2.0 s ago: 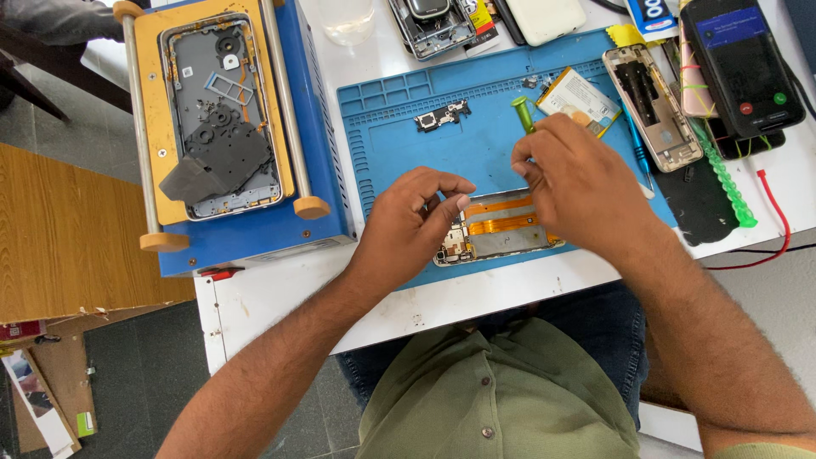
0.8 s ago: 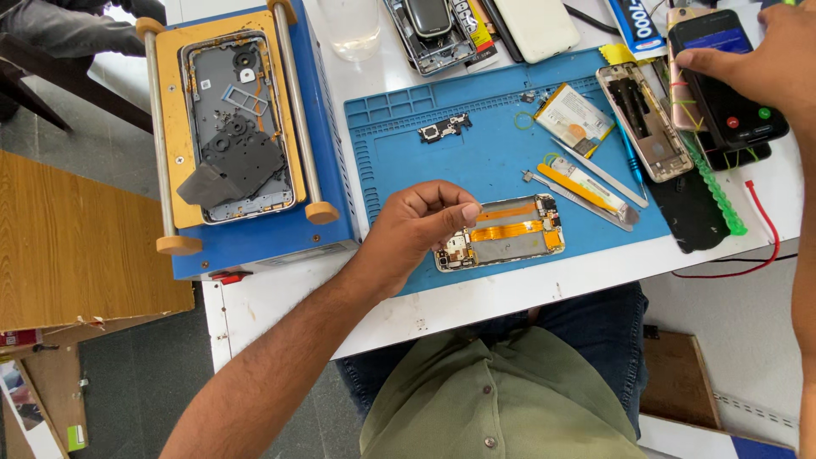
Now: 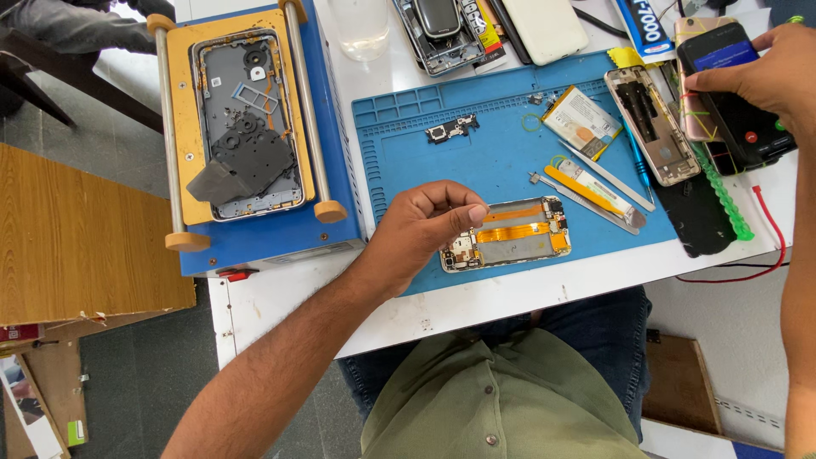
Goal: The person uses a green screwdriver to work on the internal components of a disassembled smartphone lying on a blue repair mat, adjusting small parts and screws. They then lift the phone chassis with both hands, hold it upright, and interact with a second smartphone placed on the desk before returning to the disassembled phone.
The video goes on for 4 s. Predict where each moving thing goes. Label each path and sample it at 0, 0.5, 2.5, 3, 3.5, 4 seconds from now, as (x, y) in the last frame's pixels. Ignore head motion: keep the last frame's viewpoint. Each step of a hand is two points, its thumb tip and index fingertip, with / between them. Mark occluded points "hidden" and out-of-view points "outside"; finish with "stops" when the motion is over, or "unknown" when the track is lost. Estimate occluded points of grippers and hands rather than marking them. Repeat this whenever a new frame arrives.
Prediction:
green screwdriver: hidden hidden hidden (806, 127) (742, 154) (670, 184)
black smartphone: (736, 94) (737, 94) (735, 98) (718, 108) hidden hidden
left hand: (479, 211)/(484, 213) (478, 211)/(484, 214) (488, 232)/(488, 231) (472, 233)/(472, 235) (487, 234)/(487, 233) (489, 215)/(501, 222)
right hand: (659, 73)/(734, 31) (749, 37)/(779, 5) (705, 147)/(735, 127) (725, 170)/(774, 131) unknown

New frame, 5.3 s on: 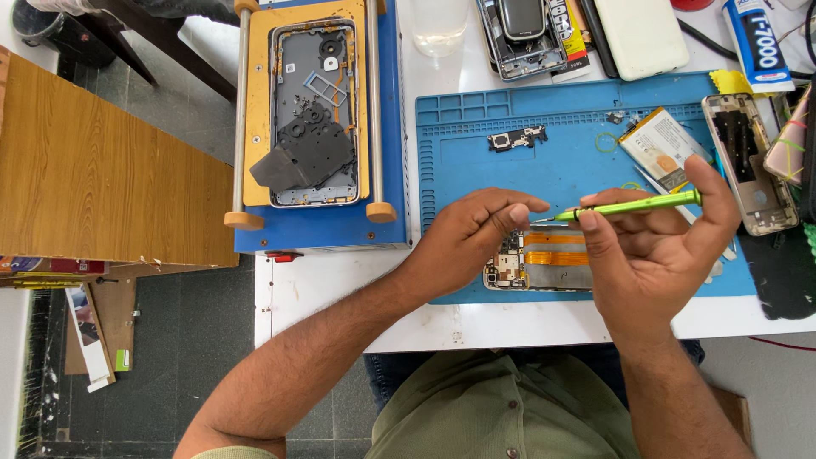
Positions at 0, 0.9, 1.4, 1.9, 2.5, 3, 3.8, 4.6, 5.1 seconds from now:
green screwdriver: (625, 208) (582, 211) (560, 221) (548, 211) (557, 205) (542, 212) (671, 234) (686, 263) (693, 250)
left hand: (521, 209)/(541, 211) (510, 227)/(510, 228) (508, 229)/(509, 228) (521, 333)/(498, 221) (514, 306)/(507, 225) (516, 306)/(499, 239) (518, 306)/(492, 244) (458, 339)/(456, 289) (435, 304)/(430, 276)
right hand: (594, 214)/(678, 177) (559, 221)/(610, 176) (548, 228)/(570, 192) (536, 219)/(528, 168) (547, 204)/(551, 156) (531, 223)/(534, 171) (639, 240)/(740, 194) (652, 266)/(765, 247) (662, 259)/(759, 238)

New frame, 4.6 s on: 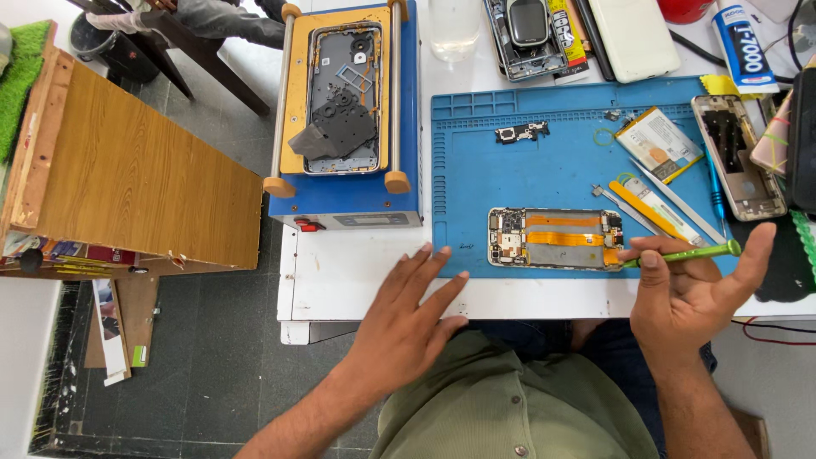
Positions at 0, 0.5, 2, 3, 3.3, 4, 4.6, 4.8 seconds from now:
green screwdriver: (682, 255) (689, 244) (666, 258) (665, 267) (667, 268) (679, 271) (625, 167) (627, 171)
left hand: (463, 321)/(462, 273) (443, 290)/(439, 262) (428, 288)/(427, 269) (429, 295)/(426, 277) (491, 308)/(487, 249) (508, 302)/(498, 222) stops
right hand: (651, 260)/(755, 238) (660, 254)/(750, 230) (634, 267)/(634, 236) (629, 274)/(628, 253) (634, 274)/(630, 253) (641, 276)/(641, 257) (613, 205)/(622, 196) (615, 210)/(626, 201)

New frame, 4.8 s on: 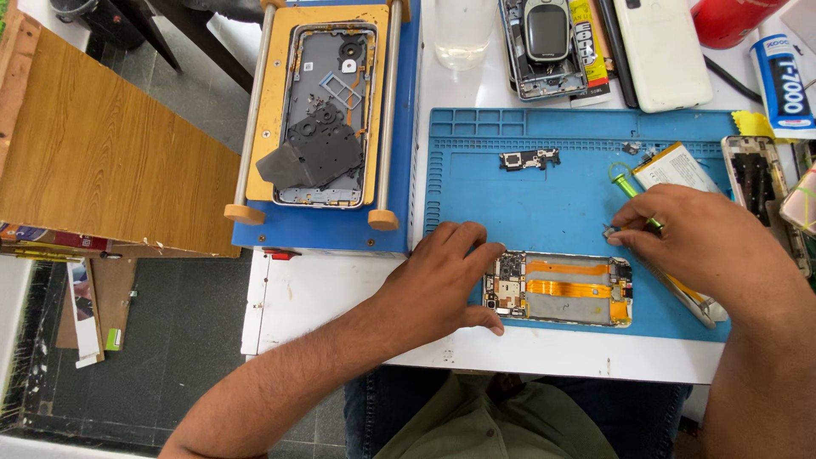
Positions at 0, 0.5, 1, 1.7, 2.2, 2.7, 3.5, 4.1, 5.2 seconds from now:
green screwdriver: (637, 200) (631, 199) (622, 201) (636, 179) (619, 200) (626, 175) (640, 171) (605, 190) (610, 185)
small metal bracket: (608, 233) (592, 229) (592, 229) (592, 228) (592, 225) (606, 209) (610, 198) hidden hidden
right hand: (621, 242)/(633, 232) (612, 227)/(613, 215) (605, 233)/(611, 224) (609, 211)/(619, 204) (605, 238)/(609, 224) (609, 208)/(615, 203) (613, 210)/(612, 196) (597, 229)/(592, 212) (600, 223)/(597, 206)

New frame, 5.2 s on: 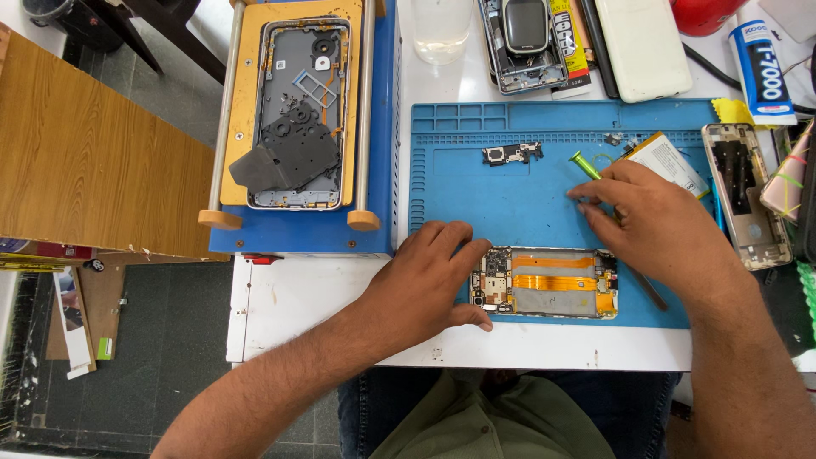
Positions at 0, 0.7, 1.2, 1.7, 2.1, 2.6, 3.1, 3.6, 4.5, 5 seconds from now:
green screwdriver: (595, 176) (595, 161) (599, 151) (600, 152) (595, 154) (587, 165) (579, 174) (595, 161) stops
right hand: (587, 214)/(583, 198) (579, 206)/(585, 197) (590, 196)/(591, 187) (596, 198)/(591, 188) (590, 201)/(583, 189) (584, 204)/(569, 189) (573, 216)/(564, 197) (583, 207)/(580, 192) stops

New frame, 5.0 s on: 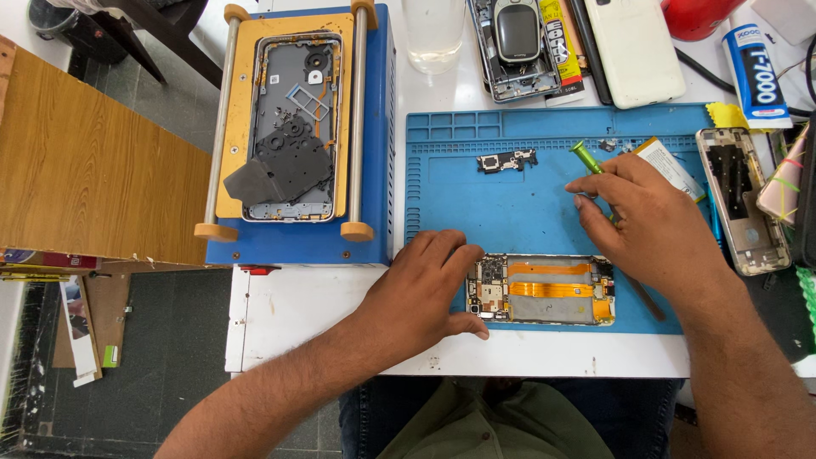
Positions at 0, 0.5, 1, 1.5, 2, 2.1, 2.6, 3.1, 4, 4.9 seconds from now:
green screwdriver: (594, 167) (628, 151) (723, 130) (625, 159) (607, 146) (576, 159) (504, 182) (516, 195) (570, 221) (558, 227)
left hand: (483, 344)/(473, 255) (482, 342)/(475, 258) (483, 343)/(473, 253) (486, 344)/(467, 251) (504, 281)/(500, 257) (500, 266)/(501, 251) (473, 218)/(485, 224) (471, 215)/(482, 229) (472, 218)/(481, 244) (478, 219)/(486, 242)
right hand: (580, 207)/(576, 192) (610, 185)/(600, 168) (690, 147)/(679, 136) (611, 198)/(617, 187) (584, 188)/(595, 178) (559, 205)/(566, 191) (495, 229)/(494, 213) (502, 237)/(497, 214) (541, 242)/(621, 169) (534, 246)/(588, 190)

